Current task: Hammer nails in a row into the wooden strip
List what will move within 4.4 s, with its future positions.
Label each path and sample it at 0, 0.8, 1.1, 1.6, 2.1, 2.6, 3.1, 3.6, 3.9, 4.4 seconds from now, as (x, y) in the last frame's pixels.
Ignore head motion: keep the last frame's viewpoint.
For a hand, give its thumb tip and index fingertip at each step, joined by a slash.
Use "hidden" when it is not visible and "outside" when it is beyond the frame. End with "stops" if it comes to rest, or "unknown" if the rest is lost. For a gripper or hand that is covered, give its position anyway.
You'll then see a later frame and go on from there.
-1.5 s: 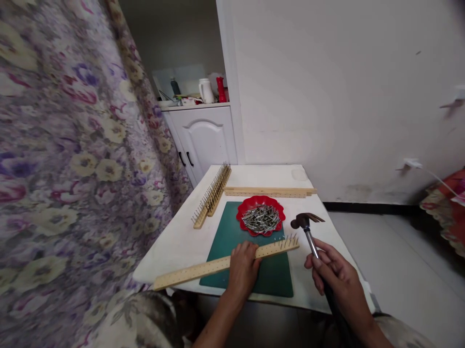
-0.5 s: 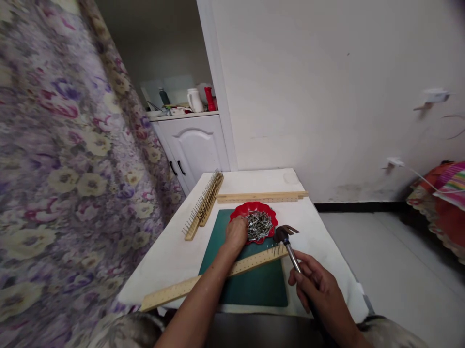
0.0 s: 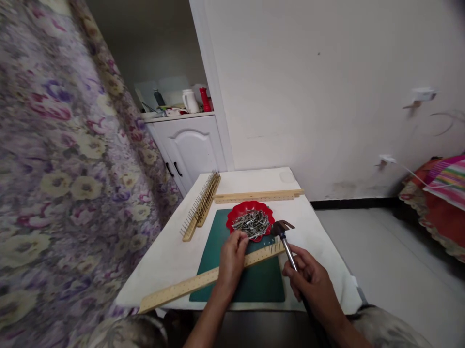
claw hammer: (293, 263) (288, 268) (294, 263) (294, 263) (287, 273) (287, 274) (293, 268) stops
steel nail: (246, 238) (276, 274) (264, 250) stops
left hand: (247, 238)/(249, 242) (271, 273)/(275, 279) (264, 250)/(265, 253) (265, 251)/(268, 254) (265, 252)/(267, 257) (264, 253)/(267, 259) (266, 254)/(269, 255) (245, 234)/(249, 234) (248, 218)/(250, 219) (248, 219)/(250, 222)
right hand: (286, 264)/(284, 246) (285, 270)/(283, 251) (291, 265)/(289, 248) (290, 266)/(287, 249) (284, 276)/(278, 260) (284, 277)/(277, 261) (290, 271)/(286, 256) (291, 267)/(286, 253) (289, 269)/(284, 255) (289, 269)/(284, 256)

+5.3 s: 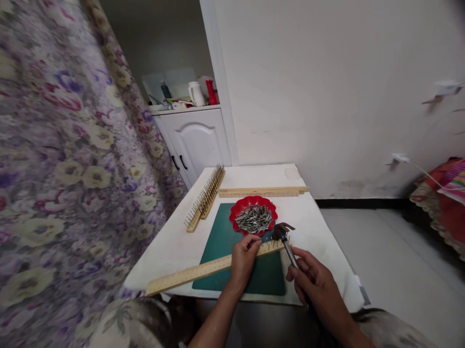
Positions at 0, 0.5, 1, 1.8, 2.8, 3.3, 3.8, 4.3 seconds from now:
claw hammer: (294, 263) (292, 263) (283, 266) (278, 265) (286, 260) (288, 260) stops
left hand: (260, 241)/(262, 243) (261, 243)/(263, 244) (261, 243)/(264, 245) (261, 244)/(263, 248) (242, 220)/(242, 222) (243, 224)/(247, 225) (261, 247)/(262, 250) (262, 248)/(266, 249)
right hand: (291, 264)/(287, 251) (290, 267)/(285, 252) (278, 268)/(274, 252) (274, 268)/(270, 253) (283, 263)/(280, 249) (286, 263)/(282, 249) stops

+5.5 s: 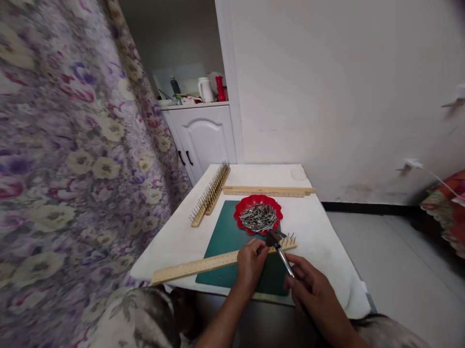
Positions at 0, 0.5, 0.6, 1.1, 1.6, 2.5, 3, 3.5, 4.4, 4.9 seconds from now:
claw hammer: (289, 270) (295, 264) (300, 262) (308, 255) (304, 254) (299, 258) (299, 257) (301, 259) (305, 259) (300, 260)
steel nail: hidden hidden hidden hidden hidden hidden (265, 244) (287, 267) (269, 239) (270, 239)
left hand: (266, 248)/(268, 253) (265, 248)/(268, 250) (261, 251)/(263, 249) (250, 257)/(251, 249) (246, 231)/(249, 230) (246, 217)/(247, 219) (267, 241)/(265, 242) (284, 267)/(282, 269) (269, 240)/(269, 242) (270, 240)/(271, 242)
right hand: (285, 273)/(279, 256) (293, 268)/(289, 251) (298, 264)/(293, 248) (306, 257)/(302, 242) (303, 258)/(298, 242) (297, 261)/(291, 245) (291, 260)/(294, 239) (293, 263)/(295, 240) (298, 262)/(299, 243) (297, 265)/(294, 246)

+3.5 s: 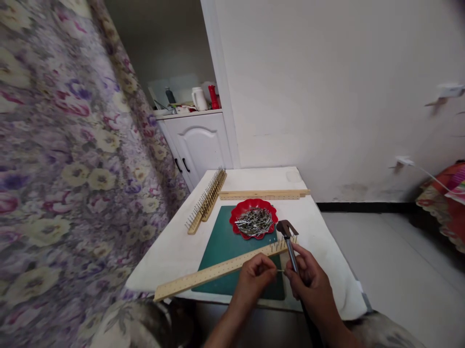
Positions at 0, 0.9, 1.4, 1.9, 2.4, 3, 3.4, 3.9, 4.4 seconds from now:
claw hammer: (294, 262) (298, 262) (293, 263) (283, 266) (281, 266) (286, 264) (283, 266) (283, 268) (287, 263)
steel nail: (280, 271) (264, 243) stops
left hand: (277, 271)/(276, 274) (264, 244)/(265, 247) (265, 245)/(267, 246) (266, 246)/(267, 247) (266, 247)/(267, 249) (266, 248)/(268, 249) (266, 247)/(267, 251) (266, 247)/(267, 251) (256, 244)/(259, 245)
right hand: (286, 267)/(288, 244) (291, 265)/(292, 246) (290, 268)/(288, 250) (283, 268)/(276, 252) (281, 268)/(275, 253) (285, 266)/(280, 251) (284, 268)/(278, 252) (281, 269)/(276, 254) (286, 266)/(282, 251)

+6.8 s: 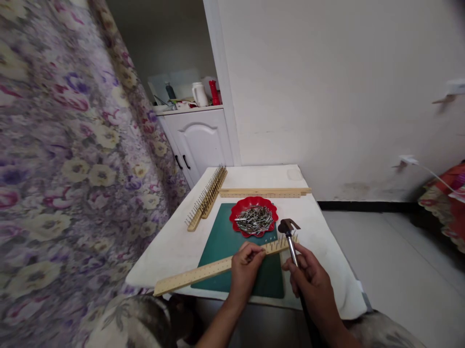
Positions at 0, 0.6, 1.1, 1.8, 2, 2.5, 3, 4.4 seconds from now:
claw hammer: (295, 260) (293, 262) (286, 271) (288, 269) (294, 263) (291, 260) (289, 261) (296, 262)
left hand: (264, 252)/(264, 256) (265, 249)/(268, 253) (265, 251)/(267, 256) (265, 251)/(268, 254) (266, 252)/(269, 253) (240, 222)/(243, 222) (241, 218)/(242, 220) (260, 244)/(262, 246)
right hand: (289, 261)/(290, 245) (287, 264)/(287, 246) (285, 277)/(278, 260) (287, 273)/(281, 256) (292, 265)/(288, 251) (289, 264)/(286, 248) (287, 264)/(284, 248) (298, 265)/(285, 248)

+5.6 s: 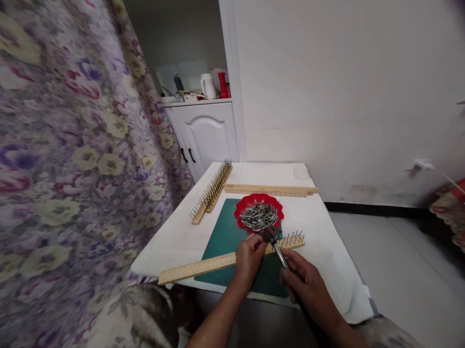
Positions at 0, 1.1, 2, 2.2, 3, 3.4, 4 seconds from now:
claw hammer: (285, 265) (293, 260) (294, 261) (294, 260) (296, 261) (296, 262) (291, 271)
left hand: (264, 243)/(266, 248) (254, 235)/(257, 237) (260, 212)/(261, 215) (258, 213)/(261, 214) (265, 246)/(267, 248) (267, 245)/(269, 248) (266, 248)/(270, 252)
right hand: (281, 267)/(275, 251) (290, 263)/(286, 246) (290, 262)/(287, 246) (291, 261)/(287, 247) (292, 263)/(288, 248) (293, 264)/(288, 248) (288, 276)/(280, 257)

